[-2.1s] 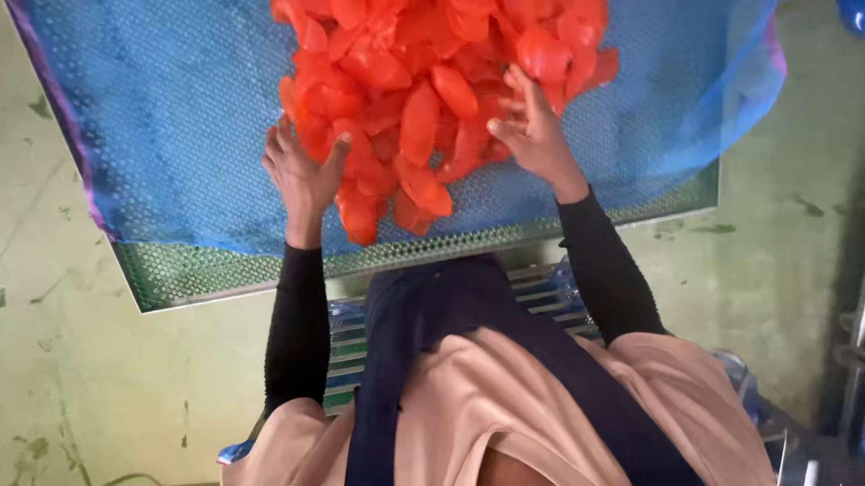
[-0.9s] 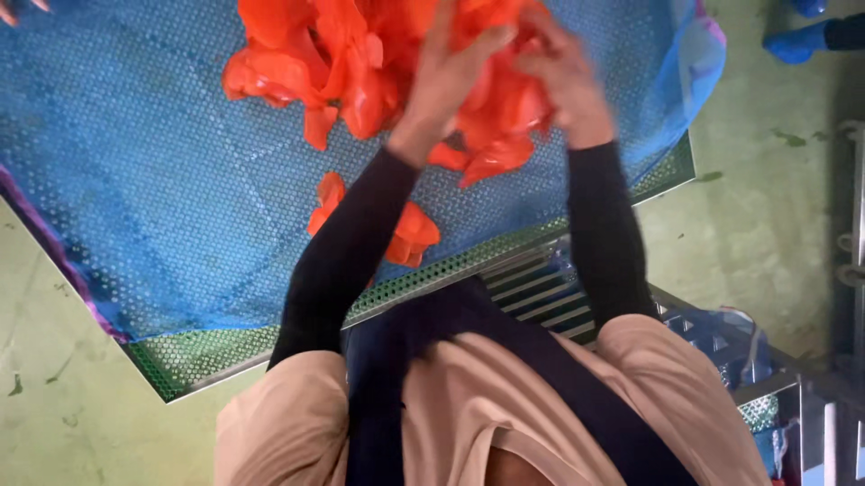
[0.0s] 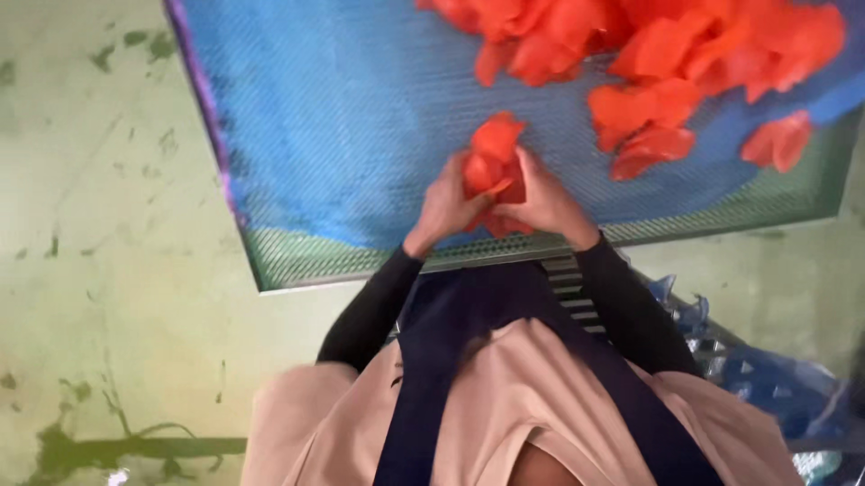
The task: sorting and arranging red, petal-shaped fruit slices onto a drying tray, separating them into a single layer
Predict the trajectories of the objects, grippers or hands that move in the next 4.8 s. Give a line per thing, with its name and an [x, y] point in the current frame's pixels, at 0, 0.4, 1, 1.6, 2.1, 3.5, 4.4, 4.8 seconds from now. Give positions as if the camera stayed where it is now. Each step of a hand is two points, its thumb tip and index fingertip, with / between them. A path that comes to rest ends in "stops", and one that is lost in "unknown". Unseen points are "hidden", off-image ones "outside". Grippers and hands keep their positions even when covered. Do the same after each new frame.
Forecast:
handful of red fruit slices: [495, 165] [380, 140] [333, 130] [354, 198] [372, 229] [342, 197] stops
curved red fruit slice: hidden [348, 168] [285, 202] [269, 203] stops
oval red fruit slice: hidden hidden hidden hidden hidden [267, 149] [229, 139] [238, 142]
stuck-together red fruit slices: hidden [432, 152] [361, 176] stops
left hand: [493, 198]/[462, 154] [378, 165]/[366, 151] [299, 200]/[284, 180] [345, 213]/[331, 213] [378, 232]/[380, 211] [259, 171]/[263, 153] [255, 164]/[254, 157] [324, 185]/[305, 174]
right hand: [491, 215]/[513, 143] [452, 140]/[450, 100] [371, 154]/[356, 126] [397, 206]/[383, 197] [333, 167]/[317, 144] [268, 193]/[264, 131] [272, 122]/[222, 115] [362, 146]/[360, 127]

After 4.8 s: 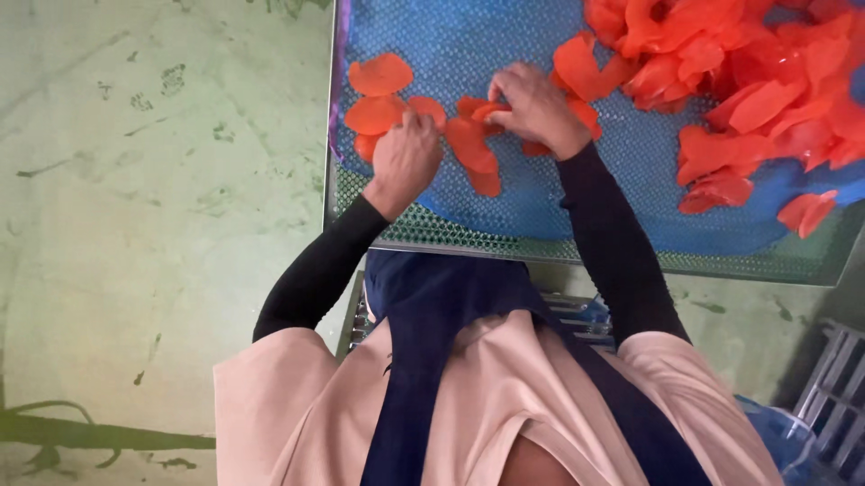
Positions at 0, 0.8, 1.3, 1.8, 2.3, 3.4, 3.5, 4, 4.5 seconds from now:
handful of red fruit slices: [474, 155] [474, 155] [474, 155] [474, 155] [474, 155] [495, 141] [495, 138] [471, 96] hidden
broad red fruit slice: [424, 113] [398, 6] [396, 27] stops
small red fruit slice: [489, 113] outside [441, 16] [435, 47] stops
left hand: [435, 144]/[423, 127] outside [449, 21]/[446, 18] [512, 20]/[510, 56] outside [461, 140]/[467, 136] [466, 142]/[475, 126] [456, 93]/[459, 96] [487, 124]/[484, 110]
right hand: [488, 115]/[496, 94] outside [548, 77]/[580, 51] [506, 55]/[513, 44] outside [565, 121]/[581, 94] [551, 111]/[559, 81] [525, 106]/[528, 91] [491, 134]/[494, 127]

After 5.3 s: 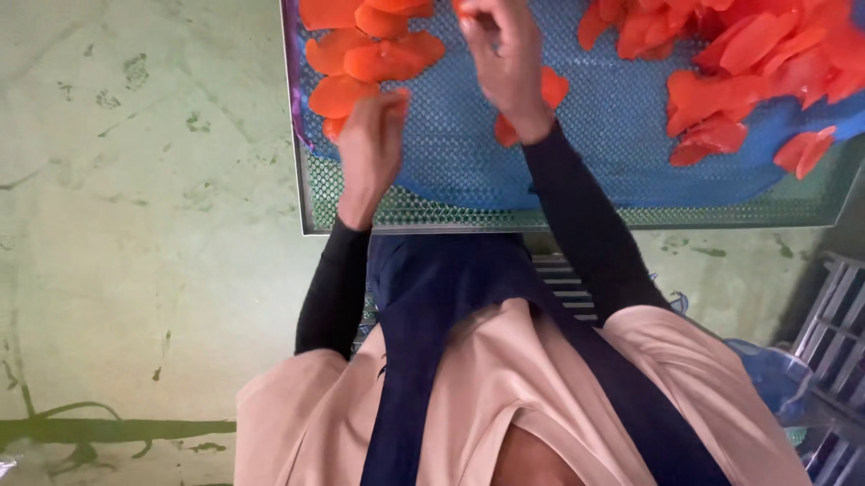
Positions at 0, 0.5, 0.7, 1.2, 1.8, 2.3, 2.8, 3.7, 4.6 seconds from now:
pile of red fruit slices: [730, 54] [730, 54] [730, 54] [730, 54] [730, 54] [730, 54] [730, 54] [821, 21] [768, 20]
stuck-together red fruit slices: [547, 92] [532, 113] [534, 114] [446, 162] [403, 184] [409, 195] [438, 176] hidden hidden
left hand: [381, 105]/[389, 94] [488, 141]/[478, 134] [528, 144]/[493, 103] [425, 150]/[410, 141] [385, 169]/[383, 152] [400, 164]/[386, 155] [414, 163]/[415, 148] [648, 55]/[666, 27] [550, 119]/[545, 91]
right hand: [469, 15]/[468, 13] [529, 137]/[520, 89] [504, 150]/[513, 105] [464, 135]/[457, 115] [414, 174]/[410, 127] [438, 152]/[420, 140] [426, 162]/[423, 134] [760, 42]/outside [674, 77]/[696, 56]

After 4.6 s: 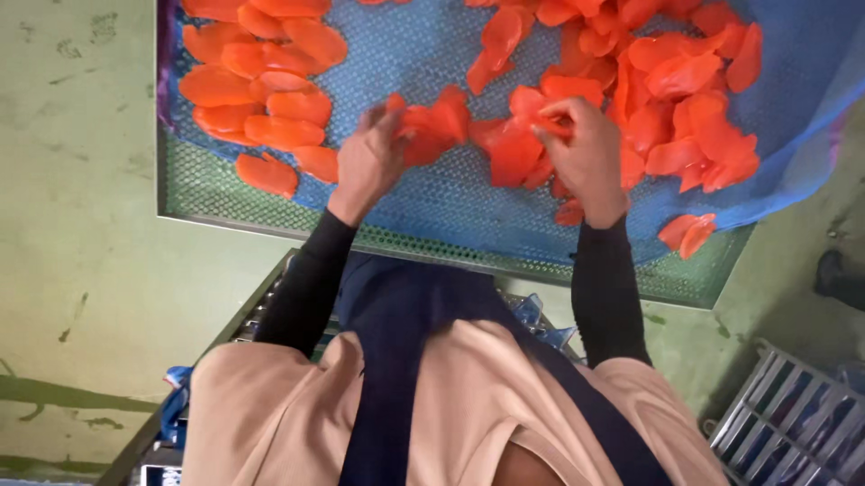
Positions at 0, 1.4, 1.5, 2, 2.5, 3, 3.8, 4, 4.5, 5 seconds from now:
left hand: [414, 147]/[413, 119] [411, 152]/[384, 114] [387, 139]/[384, 128] [305, 85]/[292, 57] [438, 161]/[427, 108] [390, 108]/[399, 103] [346, 35]/[348, 8] [366, 20]/outside [397, 172]/[385, 159] [421, 150]/[411, 127]
right hand: [523, 129]/[544, 114] [394, 138]/[396, 126] [388, 126]/[388, 107] [368, 97]/[354, 63] [419, 141]/[428, 129] [408, 100]/[404, 76] [460, 20]/[461, 6] [460, 72]/[432, 48] [485, 78]/[483, 60] [418, 128]/[418, 127]

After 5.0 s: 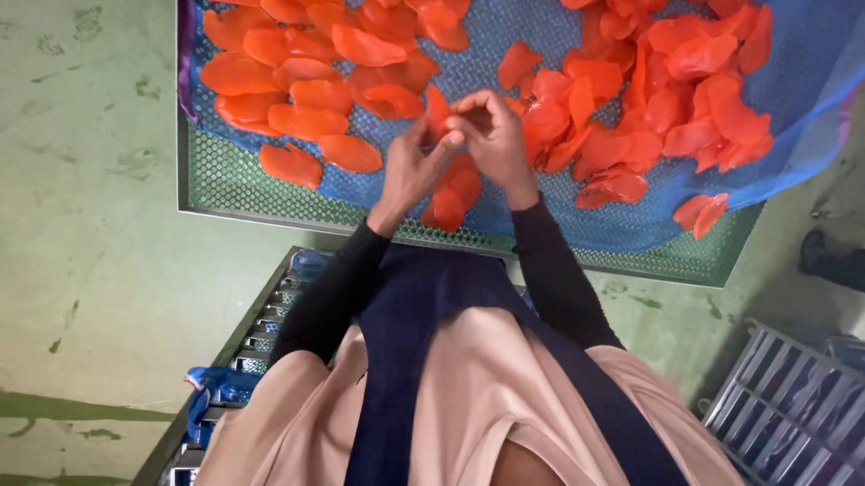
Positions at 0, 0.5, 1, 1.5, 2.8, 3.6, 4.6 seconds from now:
left hand: [458, 136]/[441, 114] [420, 159]/[410, 131] [384, 120]/[373, 110] [326, 100]/[329, 95] [378, 132]/[391, 108] [431, 186]/[430, 156] [315, 143]/[318, 132]
right hand: [456, 114]/[455, 113] [432, 142]/[420, 110] [416, 95]/[395, 119] [434, 80]/[429, 70] [444, 107]/[444, 103] [468, 186]/[482, 163] [431, 155]/[428, 144]

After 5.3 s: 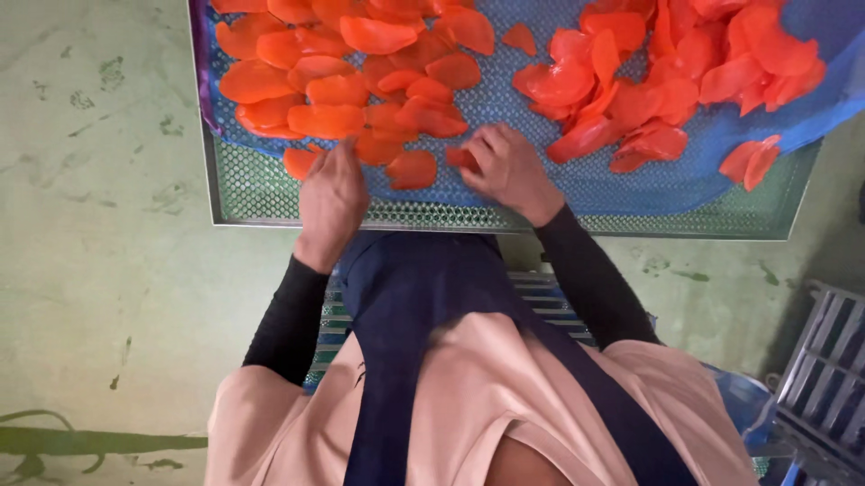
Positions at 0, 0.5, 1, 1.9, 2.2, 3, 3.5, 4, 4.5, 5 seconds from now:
left hand: [353, 165]/[357, 138] [383, 174]/[362, 161] [480, 182]/[468, 143] [470, 171]/[460, 144] [431, 160]/[431, 141] [581, 167]/[584, 134] [541, 153]/[530, 148] [562, 180]/[528, 128] [450, 80]/[444, 67] [510, 134]/[514, 110]
right hand: [455, 174]/[464, 152] [536, 106]/[554, 43] [446, 166]/[467, 132] [463, 167]/[468, 141] [521, 149]/[522, 123] [600, 138]/[618, 111] [565, 168]/[569, 154] [534, 157]/[539, 135] [495, 120]/[492, 101] [580, 100]/[583, 56]

